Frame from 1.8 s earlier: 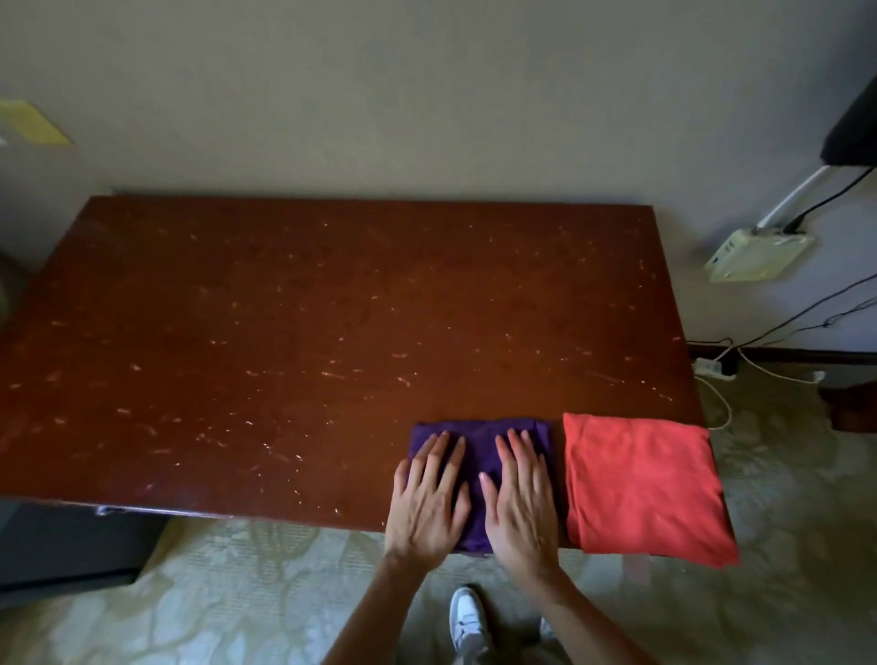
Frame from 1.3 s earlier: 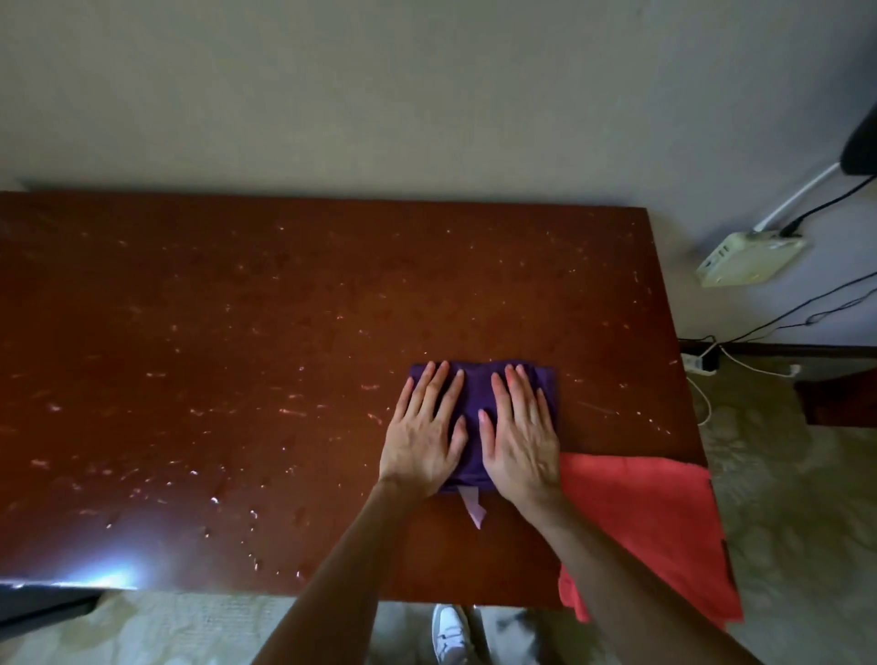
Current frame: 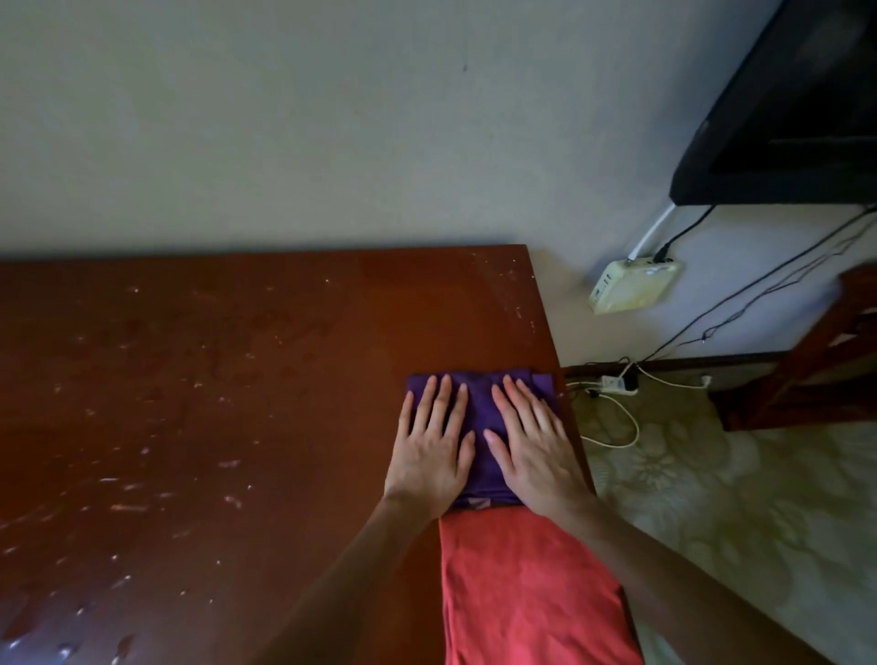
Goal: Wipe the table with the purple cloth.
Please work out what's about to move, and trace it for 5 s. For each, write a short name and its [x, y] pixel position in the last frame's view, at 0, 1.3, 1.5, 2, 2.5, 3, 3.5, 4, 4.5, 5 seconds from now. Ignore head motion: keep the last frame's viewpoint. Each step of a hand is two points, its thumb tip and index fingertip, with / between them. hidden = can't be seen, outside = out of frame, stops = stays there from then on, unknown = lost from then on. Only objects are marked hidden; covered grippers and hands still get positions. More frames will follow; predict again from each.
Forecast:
purple cloth: [485, 439] [502, 441] [494, 446] [403, 295] [373, 377] outside [300, 490] [302, 299] [247, 462] outside
left hand: [469, 434]/[459, 390] [485, 437]/[478, 391] [473, 444]/[465, 398] [386, 291]/[381, 261] [351, 374]/[349, 335] outside/[293, 606] [276, 479]/[277, 426] [281, 289]/[282, 260] [220, 459]/[222, 407] outside/[151, 591]
right hand: [490, 430]/[501, 389] [507, 440]/[517, 396] [492, 443]/[502, 400] [406, 290]/[416, 263] [375, 374]/[389, 336] outside/[347, 597] [306, 473]/[322, 424] [300, 285]/[317, 259] [251, 454]/[270, 405] [185, 654]/[213, 579]

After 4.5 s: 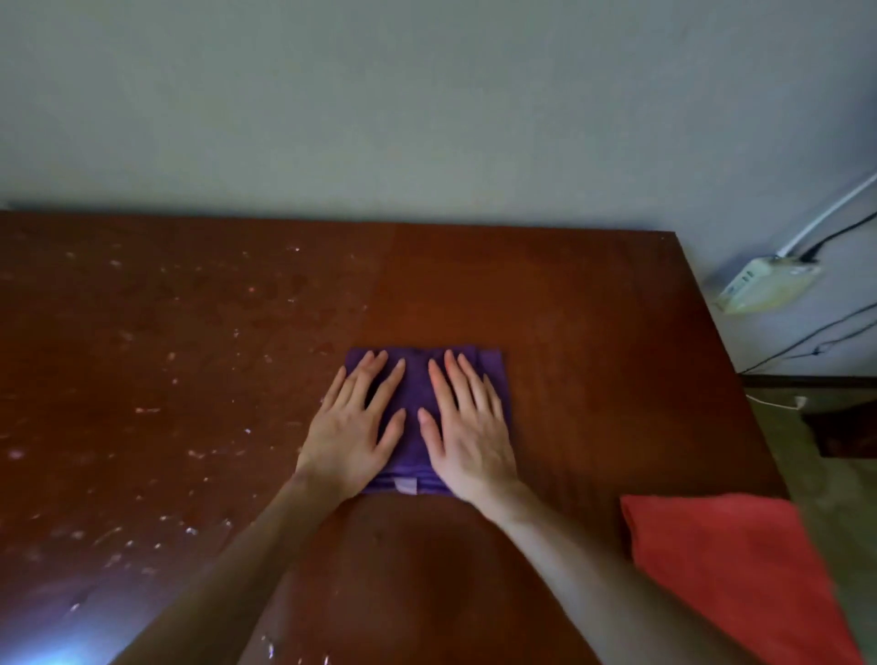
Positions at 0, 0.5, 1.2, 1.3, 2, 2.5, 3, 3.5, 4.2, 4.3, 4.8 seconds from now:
purple cloth: [422, 420] [384, 607] [368, 281] [367, 268] [296, 487] [260, 590] [262, 356] [258, 259] [109, 532] [71, 588] [88, 529]
left hand: [398, 413]/[396, 365] [352, 606]/[353, 531] [349, 269]/[348, 240] [347, 257]/[348, 230] [263, 480]/[265, 425] [223, 580]/[228, 510] [235, 345]/[241, 306] [229, 247]/[237, 223] [79, 524]/[101, 461] [43, 579]/[68, 506] [56, 509]/[79, 447]
right hand: [426, 412]/[439, 367] [386, 598]/[405, 528] [368, 266]/[382, 242] [365, 252]/[381, 229] [299, 480]/[319, 423] [263, 574]/[284, 505] [258, 343]/[280, 308] [253, 247]/[273, 222] [111, 531]/[157, 468] [76, 586]/[126, 515] [92, 516]/[139, 460]

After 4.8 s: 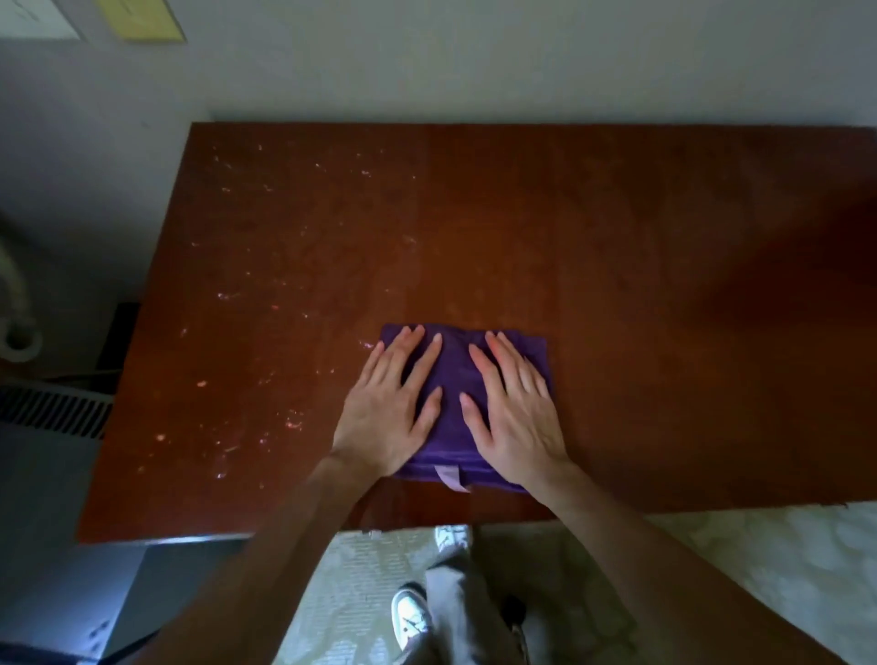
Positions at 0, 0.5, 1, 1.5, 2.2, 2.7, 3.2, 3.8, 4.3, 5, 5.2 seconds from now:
purple cloth: [462, 404] [420, 197] [402, 191] [342, 425] [310, 352] [303, 176] [296, 202] [196, 470] [204, 432] [253, 168] [258, 166]
left hand: [435, 389]/[431, 337] [400, 182]/[396, 151] [385, 183]/[375, 151] [313, 425]/[307, 369] [287, 343]/[280, 295] [282, 163]/[278, 132] [269, 193]/[265, 161] [164, 469]/[164, 411] [172, 418]/[174, 364] [225, 150]/[228, 126] [230, 154]/[227, 123]
right hand: [467, 392]/[479, 349] [422, 181]/[433, 155] [407, 184]/[417, 152] [345, 424]/[361, 368] [311, 342]/[325, 297] [298, 161]/[315, 134] [294, 195]/[308, 162] [194, 468]/[221, 407] [202, 415]/[225, 363] [247, 151]/[263, 125] [254, 157]/[263, 123]

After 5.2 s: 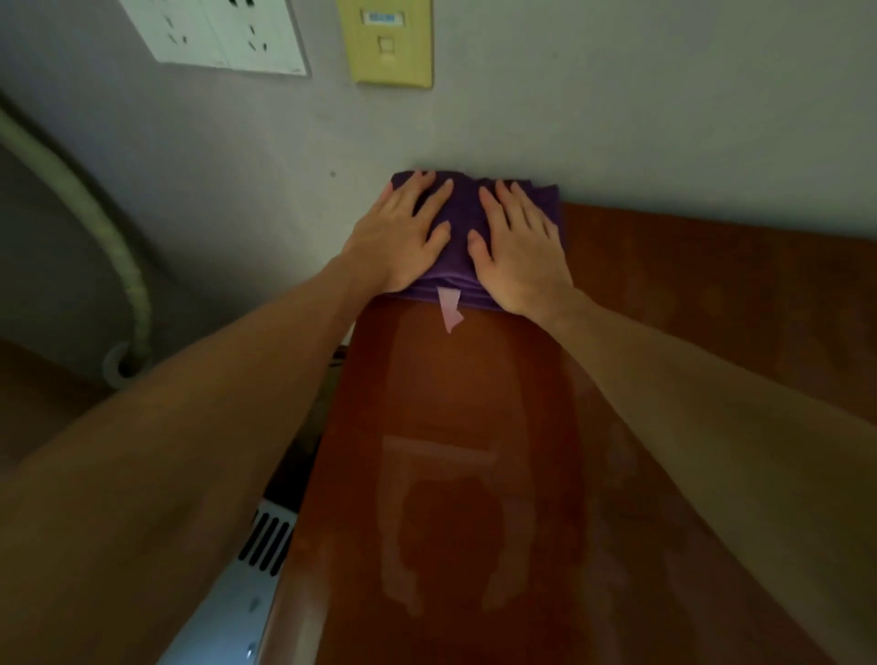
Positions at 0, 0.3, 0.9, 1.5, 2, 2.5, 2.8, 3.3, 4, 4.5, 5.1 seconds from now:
purple cloth: [469, 241] [465, 365] outside [644, 485] [651, 273] [700, 403] outside outside [824, 319] [864, 364] outside
left hand: [443, 225]/[441, 183] [446, 353]/[439, 292] outside [628, 463]/[617, 388] [649, 256]/[633, 210] [687, 387]/[669, 325] outside/[748, 613] outside [831, 300]/[793, 249] [873, 354]/[828, 293] outside
right hand: [473, 232]/[489, 189] [479, 362]/[496, 305] outside [671, 473]/[676, 403] [674, 260]/[679, 217] [722, 403]/[736, 340] outside/[833, 628] outside [861, 306]/[850, 257] outside outside

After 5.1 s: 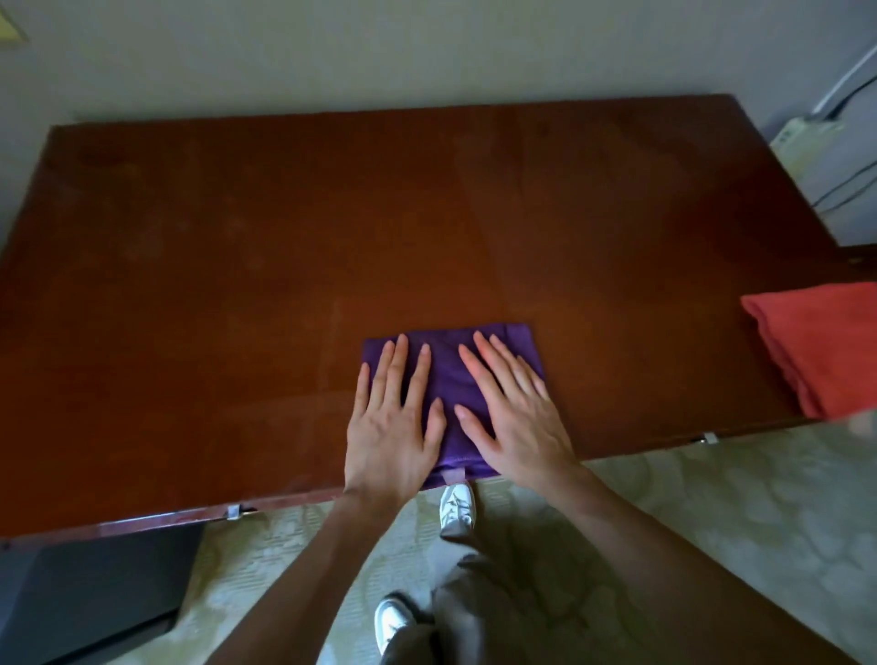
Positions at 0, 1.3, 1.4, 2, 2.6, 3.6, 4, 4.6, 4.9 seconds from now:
purple cloth: [451, 404] [494, 140] [500, 154] [592, 383] [622, 271] [608, 142] [693, 205] [745, 224] [721, 163]
left hand: [436, 400]/[421, 350] [488, 128]/[472, 102] [494, 143]/[478, 115] [580, 385]/[560, 336] [616, 262]/[597, 223] [606, 131]/[586, 103] [693, 194]/[668, 162] [742, 214]/[720, 178] [730, 149]/[704, 122]
right hand: [461, 403]/[469, 346] [500, 135]/[506, 102] [507, 150]/[515, 116] [602, 385]/[609, 333] [631, 266]/[633, 226] [618, 134]/[622, 103] [710, 199]/[702, 167] [755, 219]/[747, 184] [738, 155]/[730, 127]

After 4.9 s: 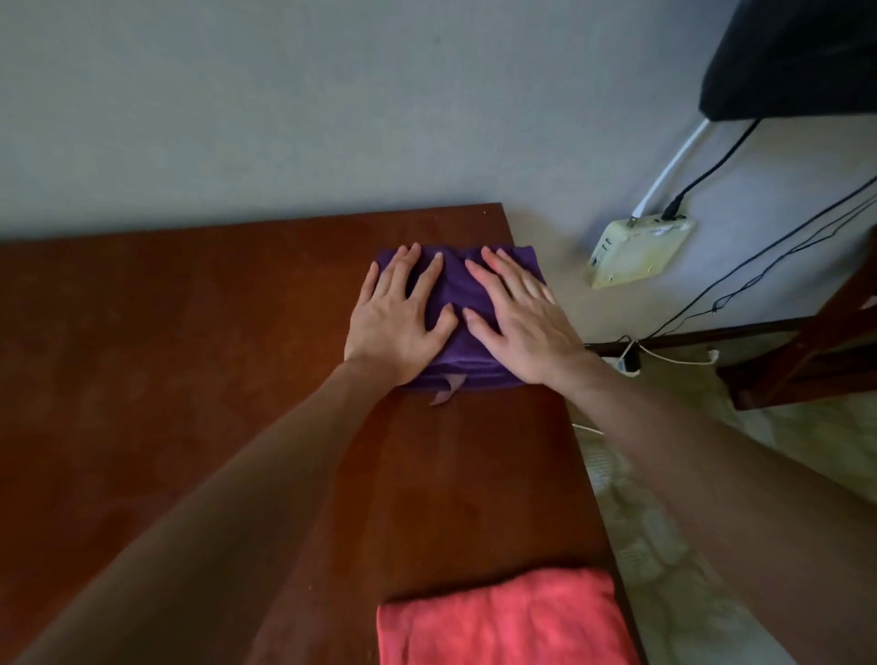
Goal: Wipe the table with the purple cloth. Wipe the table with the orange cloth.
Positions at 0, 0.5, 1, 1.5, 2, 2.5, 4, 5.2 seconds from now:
purple cloth: [455, 317] [449, 249] [416, 471] [352, 472] [278, 268] [240, 412] outside hidden
orange cloth: [507, 640] [507, 640] [507, 640] [507, 640] [507, 640] [507, 640] [507, 640] [446, 326]
left hand: [451, 305]/[435, 255] [445, 240]/[431, 198] [396, 455]/[381, 384] [340, 457]/[329, 383] [271, 264]/[271, 219] [238, 401]/[237, 336] outside [438, 327]/[422, 278]
right hand: [467, 311]/[475, 261] [462, 247]/[474, 205] [422, 461]/[440, 386] [363, 453]/[383, 381] [287, 259]/[317, 220] [253, 401]/[296, 335] outside [464, 317]/[473, 265]

